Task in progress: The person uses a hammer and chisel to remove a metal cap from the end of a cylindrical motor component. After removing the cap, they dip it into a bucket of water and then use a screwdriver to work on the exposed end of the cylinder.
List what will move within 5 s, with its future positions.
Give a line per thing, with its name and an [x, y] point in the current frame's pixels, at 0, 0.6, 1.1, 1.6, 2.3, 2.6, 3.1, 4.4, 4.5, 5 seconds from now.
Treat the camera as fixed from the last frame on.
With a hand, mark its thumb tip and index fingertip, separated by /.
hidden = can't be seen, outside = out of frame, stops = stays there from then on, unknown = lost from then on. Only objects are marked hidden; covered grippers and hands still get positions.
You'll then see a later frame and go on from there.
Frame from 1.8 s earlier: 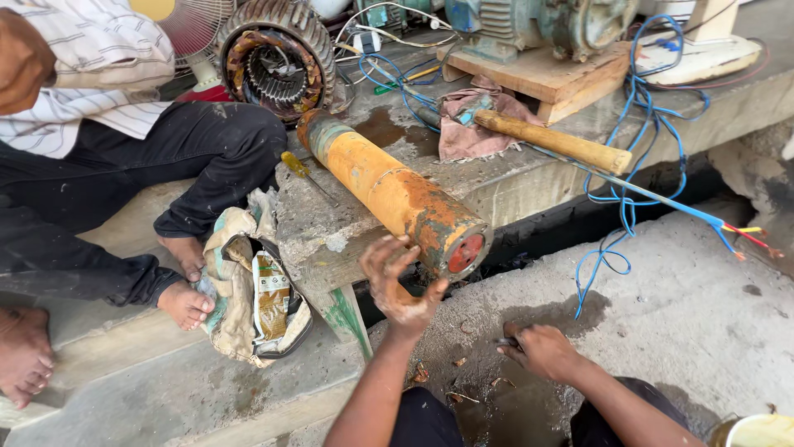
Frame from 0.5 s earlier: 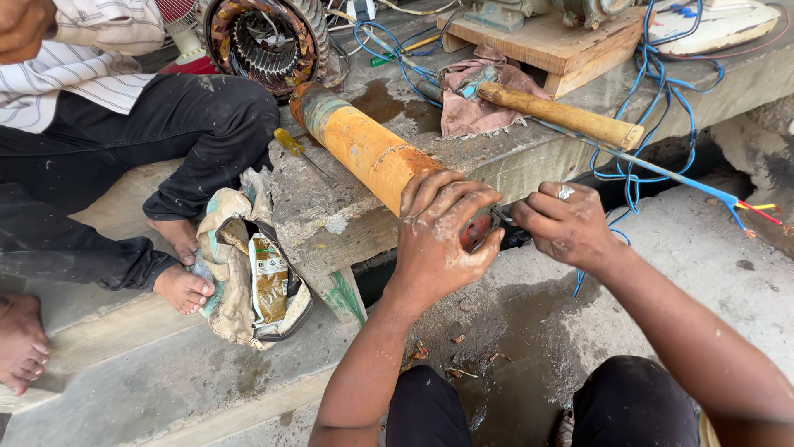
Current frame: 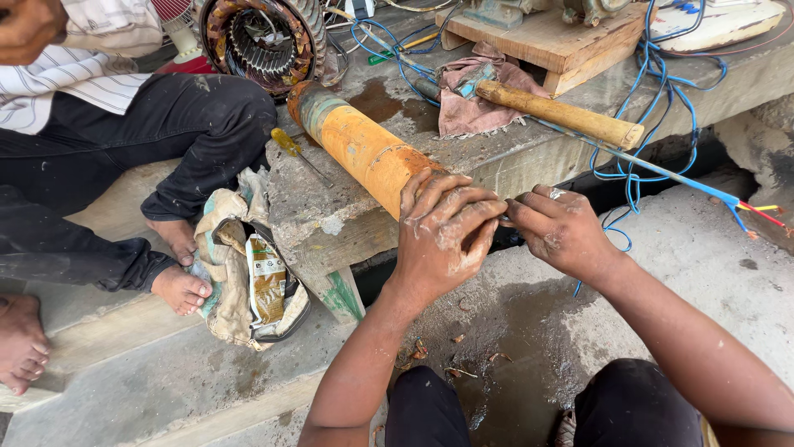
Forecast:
rusty orange cylindrical motor: [383, 160] [381, 168] [387, 162] [403, 161] [404, 174] [399, 175] [398, 174] [387, 170] stops
L-shaped hex key: [506, 220] [527, 221] [515, 225] [545, 220] [523, 230] [507, 233] [508, 231] [500, 228] stops
short grey metal pipe: [427, 89] [425, 94] [421, 67] [593, 188] [556, 226] [539, 236] [537, 232] [522, 231] [519, 232] [516, 238]
left hand: [494, 221]/[498, 207] [507, 238]/[497, 224] [515, 234]/[508, 218] [524, 232]/[515, 218] [525, 240]/[517, 227] [522, 242]/[515, 229] [518, 240]/[509, 228] [446, 268]/[482, 201] stops
right hand: [512, 226]/[509, 212] [430, 94]/[430, 81] [415, 78]/[425, 66] [574, 202]/[573, 177] [517, 241]/[540, 218] [511, 252]/[539, 223] [505, 243]/[535, 221] [489, 234]/[518, 225] [487, 234]/[517, 227] [485, 234]/[510, 234]

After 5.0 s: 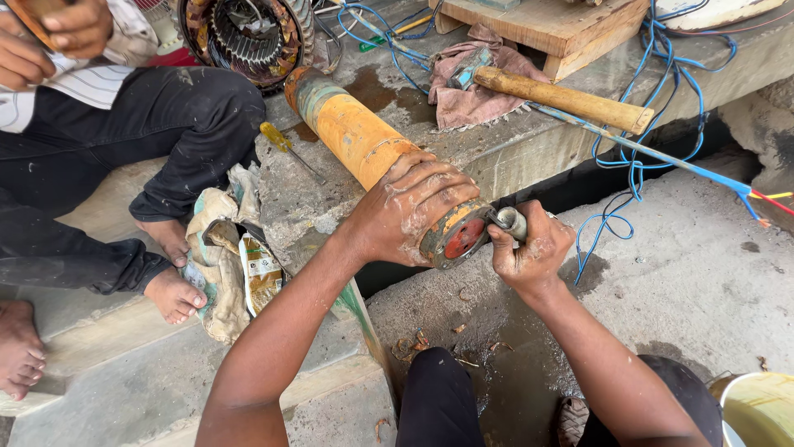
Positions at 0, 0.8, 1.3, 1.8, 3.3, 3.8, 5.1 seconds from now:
L-shaped hex key: [498, 220] [494, 218] [491, 217] [493, 217] hidden [497, 189] hidden
short grey metal pipe: [515, 225] [509, 228] [510, 227] [519, 231] [535, 210] hidden [612, 135]
left hand: [439, 258]/[475, 190] [438, 260]/[473, 189] [439, 260]/[471, 190] [441, 260]/[468, 188] [511, 239]/[494, 197] [507, 234]/[490, 197] [505, 228]/[476, 201]
right hand: [484, 221]/[512, 219] [486, 221]/[504, 226] [480, 230]/[504, 220] [500, 222]/[508, 221] [514, 213]/[516, 207] [512, 218]/[505, 208] [513, 202]/[504, 187]

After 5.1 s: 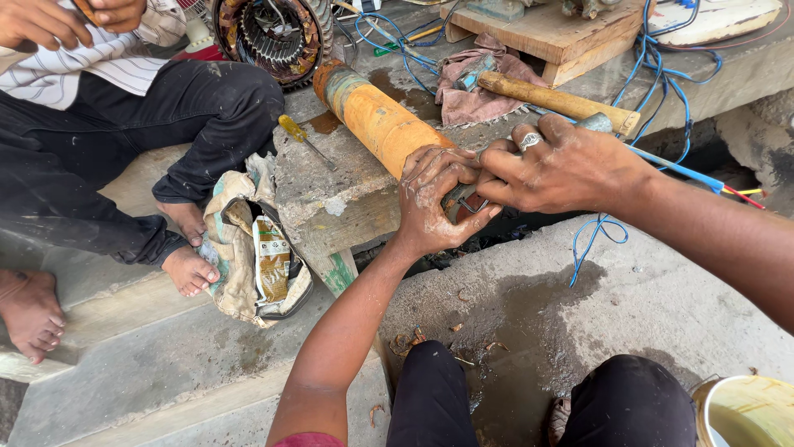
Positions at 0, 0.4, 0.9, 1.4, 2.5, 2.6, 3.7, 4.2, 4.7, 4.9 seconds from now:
short grey metal pipe: [591, 125] [578, 103] [542, 128] [499, 180] [510, 172] hidden hidden [574, 125] [578, 138] [575, 138]
left hand: [498, 209]/[473, 184] [497, 207]/[474, 182] [484, 203]/[474, 177] [497, 210]/[477, 179] [486, 245]/[490, 155] [481, 241]/[490, 157] [483, 219]/[487, 161] [482, 221]/[489, 160] stops
right hand: [505, 185]/[498, 171] [504, 180]/[490, 165] [493, 203]/[485, 191] [520, 183]/[482, 181] [479, 200]/[517, 170] [483, 195]/[517, 169] [471, 198]/[513, 171] [473, 200]/[512, 174] [466, 198]/[515, 178] [465, 200]/[512, 182]

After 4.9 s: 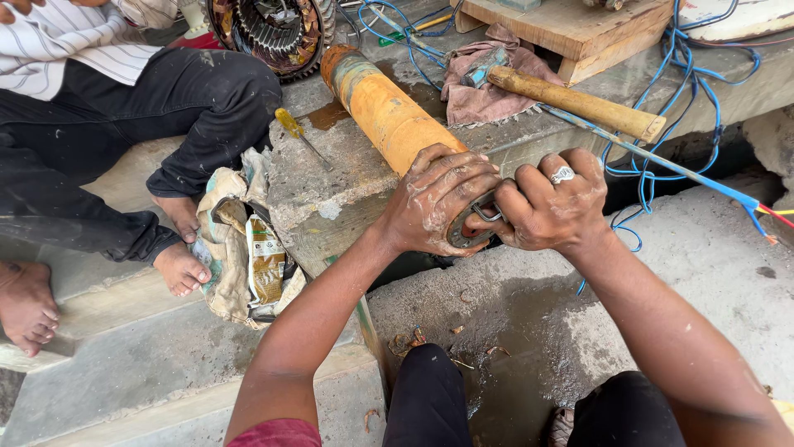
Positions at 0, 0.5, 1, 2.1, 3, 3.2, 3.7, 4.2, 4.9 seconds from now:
L-shaped hex key: [486, 216] [479, 215] hidden hidden hidden hidden [484, 250] [478, 255] [472, 250]
short grey metal pipe: [594, 151] [587, 149] [561, 140] [549, 218] [554, 215] [553, 214] [560, 206] [509, 241] [501, 240]
left hand: [485, 240]/[495, 178] [486, 241]/[492, 176] [485, 240]/[488, 175] [477, 246]/[493, 178] [460, 267]/[467, 258] [471, 261]/[464, 256] [465, 255]/[468, 251] [462, 250]/[465, 249] [471, 254]/[463, 231]
right hand: [467, 214]/[520, 197] [473, 217]/[513, 200] [475, 222]/[507, 206] [466, 255]/[487, 250] [466, 252]/[485, 235] [474, 246]/[484, 234] [500, 247]/[500, 237] [501, 247]/[494, 237] [495, 244]/[486, 227]

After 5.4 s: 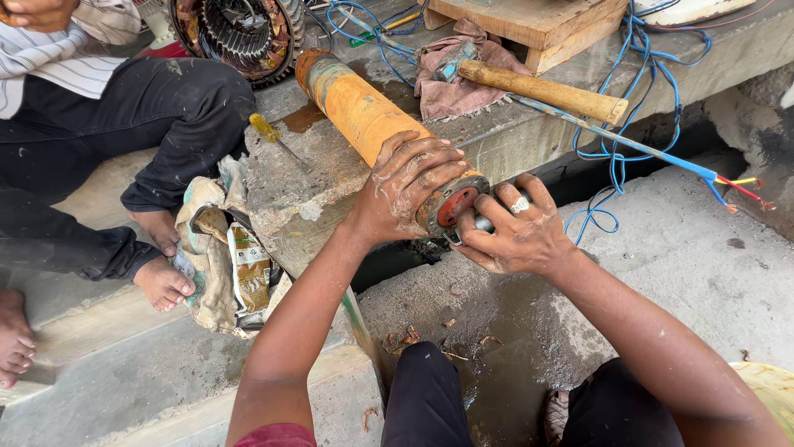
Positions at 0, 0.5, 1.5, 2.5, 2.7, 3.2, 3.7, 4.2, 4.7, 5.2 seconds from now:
short grey metal pipe: [484, 223] [481, 224] [469, 232] [467, 234] [469, 236] [486, 228] [470, 233] stops
right hand: [457, 245]/[470, 219] [446, 242]/[471, 218] [433, 237]/[475, 217] [434, 242]/[475, 217] [442, 243]/[473, 217] [484, 231]/[477, 218] [462, 242]/[479, 216] [452, 240]/[481, 214] [451, 236]/[484, 216] [448, 233]/[487, 224]

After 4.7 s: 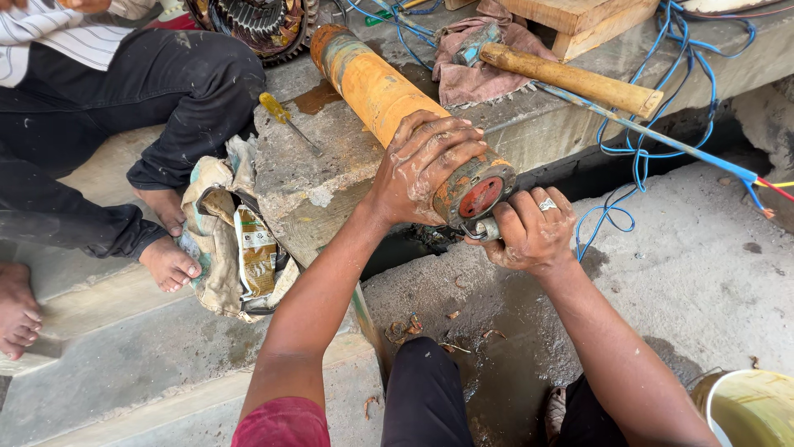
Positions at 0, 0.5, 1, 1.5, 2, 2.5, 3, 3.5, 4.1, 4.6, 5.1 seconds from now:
L-shaped hex key: [471, 233] [473, 234] [467, 232] [466, 228] [468, 230] [465, 233] hidden hidden hidden [465, 195] [467, 199]
short grey metal pipe: [490, 228] [492, 229] [483, 233] [554, 202] [561, 204] [554, 194] [562, 220] [579, 148] [569, 120] [562, 132] [502, 181]
left hand: [462, 226]/[483, 146] [469, 218]/[488, 144] [462, 215]/[475, 147] [464, 212]/[476, 145] [465, 215]/[479, 143] [468, 210]/[461, 154] [465, 207]/[457, 158] [472, 209]/[460, 157] stops
right hand: [466, 229]/[503, 209] [463, 226]/[505, 218] [466, 232]/[494, 224] [480, 235]/[484, 225] [465, 236]/[491, 219] [449, 230]/[490, 218] [462, 260]/[500, 267] [466, 218]/[487, 204] [482, 207]/[480, 202] [472, 209]/[481, 187] [513, 199]/[486, 184]

